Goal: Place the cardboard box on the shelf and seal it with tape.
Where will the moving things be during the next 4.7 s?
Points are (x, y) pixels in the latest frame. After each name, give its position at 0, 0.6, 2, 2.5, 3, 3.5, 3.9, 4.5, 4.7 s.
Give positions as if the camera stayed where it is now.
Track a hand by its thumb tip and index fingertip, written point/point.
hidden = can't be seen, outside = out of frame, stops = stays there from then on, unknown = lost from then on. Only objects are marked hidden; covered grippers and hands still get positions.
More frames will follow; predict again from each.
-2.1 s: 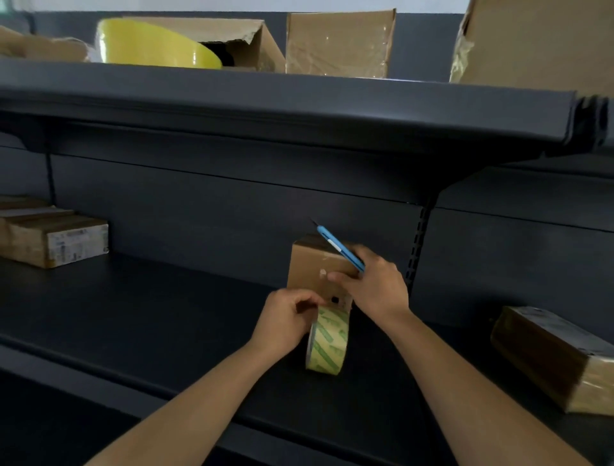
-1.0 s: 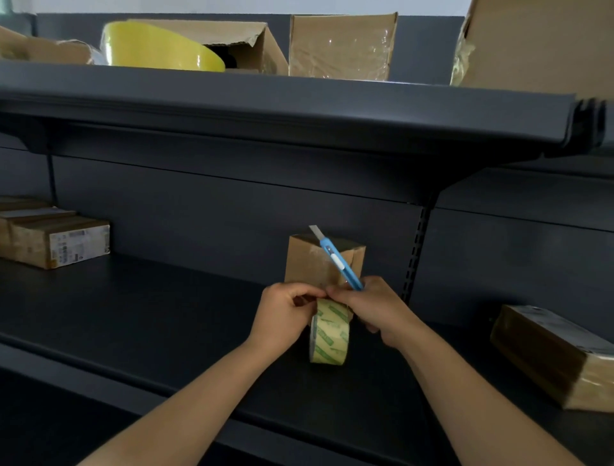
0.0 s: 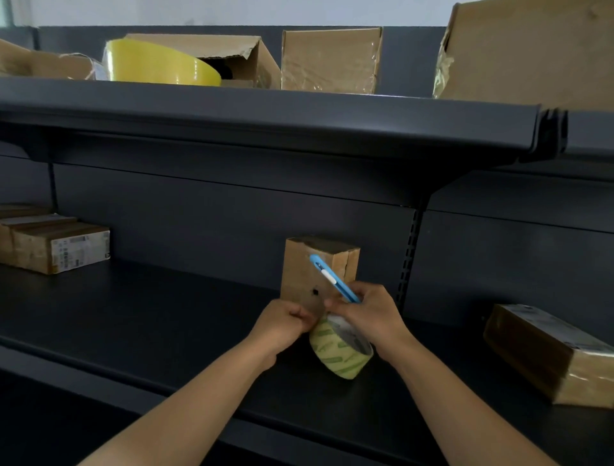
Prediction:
small cardboard box with white shipping label: (317, 279) (317, 279) (320, 279) (294, 287) (238, 267) (168, 256) (127, 249) (115, 264) (114, 264)
roll of clear tape with green-yellow core: (342, 347) (326, 350) stops
blue utility knife: (336, 280) (332, 320) (408, 393) stops
left hand: (315, 319)/(320, 323) (295, 311)/(291, 319) (309, 264)/(291, 246) (270, 259)/(266, 252) (200, 259)/(202, 248) (118, 247)/(125, 238) (70, 233)/(82, 226) (49, 239)/(59, 233) (45, 239)/(51, 241)
right hand: (321, 298)/(330, 292) (329, 315)/(348, 325) (370, 240)/(354, 255) (324, 269)/(320, 270) (262, 264)/(261, 256) (170, 252)/(172, 243) (109, 240)/(106, 233) (83, 251)/(96, 246) (82, 248)/(85, 243)

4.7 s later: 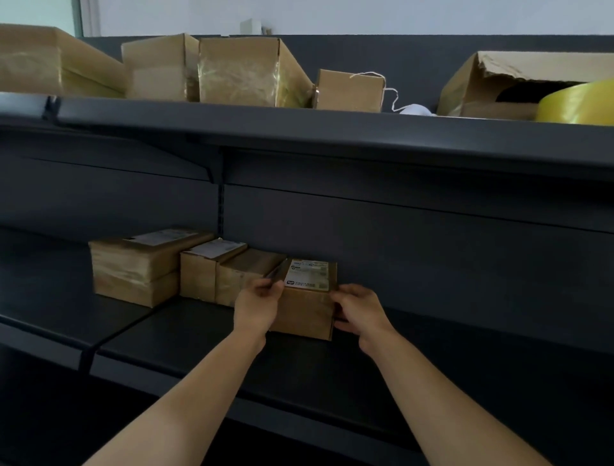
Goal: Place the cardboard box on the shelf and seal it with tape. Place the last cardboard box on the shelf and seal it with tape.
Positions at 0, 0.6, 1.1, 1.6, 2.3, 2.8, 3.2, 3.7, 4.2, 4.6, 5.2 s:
small cardboard box with white shipping label: (305, 298) (301, 290) (293, 286) stops
left hand: (279, 280)/(274, 279) (271, 284)/(267, 270) (329, 263)/(325, 245) (579, 316)/(577, 298) outside outside outside outside outside outside (594, 288)/(582, 310)
right hand: (331, 292)/(329, 286) (321, 282)/(326, 277) (371, 280)/(373, 278) outside outside outside outside outside outside outside outside

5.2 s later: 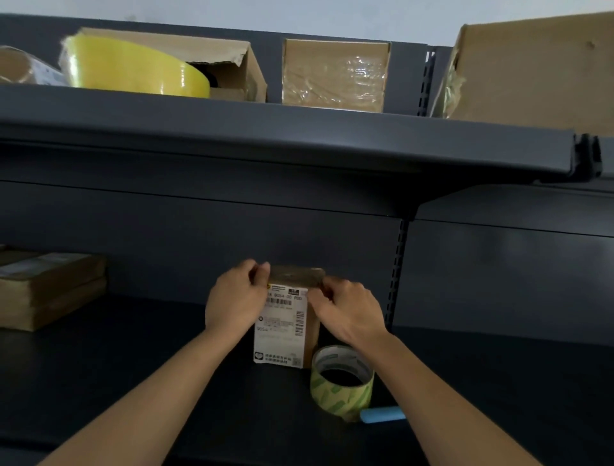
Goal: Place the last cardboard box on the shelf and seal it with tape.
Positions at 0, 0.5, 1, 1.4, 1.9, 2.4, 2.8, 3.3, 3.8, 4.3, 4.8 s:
roll of clear tape with green-yellow core: (342, 381) (338, 383) (307, 353) (305, 323) (302, 320) (301, 326) (298, 323) (296, 327) (297, 346) (292, 341) (316, 301)
left hand: (267, 260)/(264, 281) (265, 260)/(265, 274) (297, 281)/(301, 283) (293, 285)/(297, 276) (288, 286)/(290, 283) (310, 329)/(292, 284) (310, 336)/(292, 309) (286, 310)/(287, 305) (272, 307)/(276, 317) (279, 292)/(282, 289) (264, 241)/(270, 250)
right hand: (310, 286)/(322, 305) (335, 408)/(337, 394) (297, 324)/(300, 332) (297, 301)/(299, 310) (307, 318)/(296, 314) (302, 315)/(294, 323) (300, 319)/(284, 320) (291, 312)/(283, 320) (283, 303)/(278, 322) (273, 331)/(267, 321) (287, 277)/(306, 287)

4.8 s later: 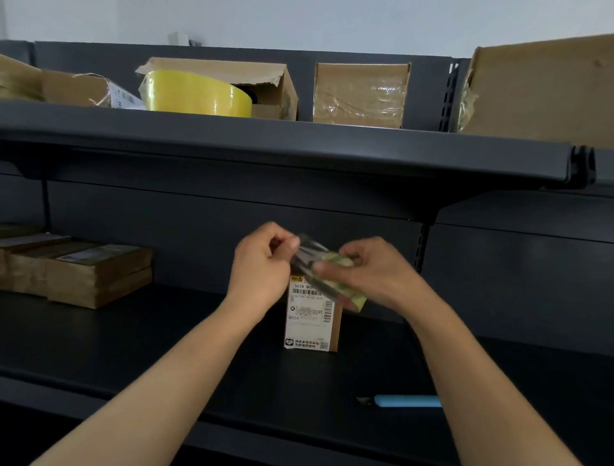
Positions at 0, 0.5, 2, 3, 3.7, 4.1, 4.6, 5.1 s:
small cardboard box with white and orange barcode label: (312, 310) (312, 310) (312, 310) (320, 300) (320, 305) (318, 305) (311, 308) (306, 302)
roll of clear tape with green-yellow core: (337, 281) (371, 257) (369, 285) (375, 293) (375, 293) (366, 295) (360, 296) (361, 286)
left hand: (293, 236)/(298, 244) (274, 223)/(277, 227) (278, 283)/(283, 280) (313, 267)/(309, 248) (314, 283)/(315, 253) (303, 284)/(312, 261) (338, 289)/(323, 258) (318, 275)/(311, 253)
right hand: (312, 267)/(328, 278) (389, 258)/(377, 239) (374, 271)/(358, 264) (348, 278)/(349, 236) (319, 283)/(329, 274) (351, 284)/(365, 255) (352, 284)/(352, 269) (352, 277)/(339, 267)

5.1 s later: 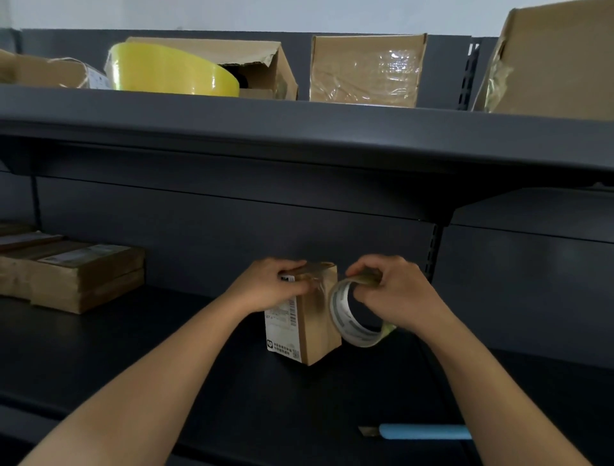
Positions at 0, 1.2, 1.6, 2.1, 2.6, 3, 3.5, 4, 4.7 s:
small cardboard box with white and orange barcode label: (301, 314) (277, 299) (277, 298) (271, 301) (273, 304) (262, 311) (268, 315) (271, 314) (274, 318)
roll of clear tape with green-yellow core: (362, 310) (319, 312) (326, 334) (313, 350) (296, 341) (285, 330) (296, 343) (304, 346) (299, 279)
left hand: (316, 282)/(310, 256) (279, 268)/(273, 273) (273, 265)/(269, 268) (261, 265)/(254, 274) (267, 261)/(267, 247) (286, 276)/(287, 268) (286, 287)/(282, 274) (295, 297)/(284, 269) (283, 246)/(288, 261)
right hand: (354, 286)/(340, 274) (322, 300)/(312, 269) (335, 312)/(312, 287) (316, 329)/(294, 295) (299, 319)/(284, 286) (281, 322)/(282, 278) (281, 317)/(299, 307) (296, 337)/(302, 308) (297, 250)/(289, 242)

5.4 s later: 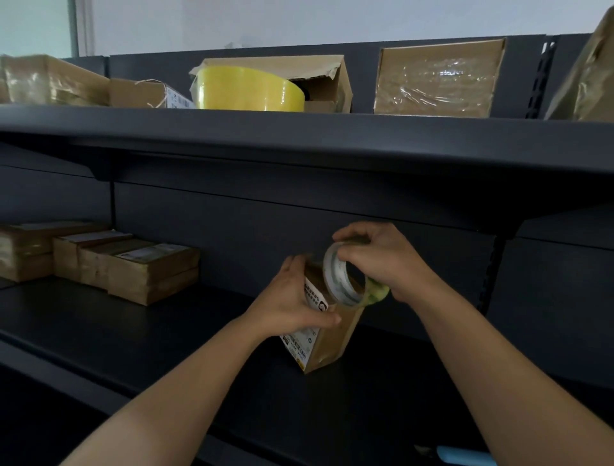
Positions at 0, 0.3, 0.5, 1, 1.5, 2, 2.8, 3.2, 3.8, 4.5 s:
small cardboard box with white and orange barcode label: (319, 322) (314, 319) (310, 318) (310, 320) (309, 328) (308, 321) (302, 320) (292, 331) (298, 335) (294, 332)
roll of clear tape with green-yellow core: (354, 274) (369, 307) (359, 319) (353, 326) (348, 332) (350, 313) (315, 270) (287, 270) (326, 293) (350, 368)
left hand: (340, 319)/(320, 254) (331, 315)/(311, 258) (325, 312)/(310, 257) (317, 320)/(310, 263) (328, 287)/(341, 273) (324, 278)/(334, 267) (281, 257)/(297, 261) (269, 298)/(283, 278) (271, 301)/(282, 284) (273, 300)/(283, 283)
right hand: (335, 251)/(328, 236) (337, 282)/(327, 273) (333, 292)/(322, 284) (331, 294)/(321, 284) (332, 306)/(320, 283) (350, 293)/(349, 273) (306, 248)/(314, 225) (276, 263)/(290, 237) (299, 269)/(295, 261) (323, 326)/(316, 322)

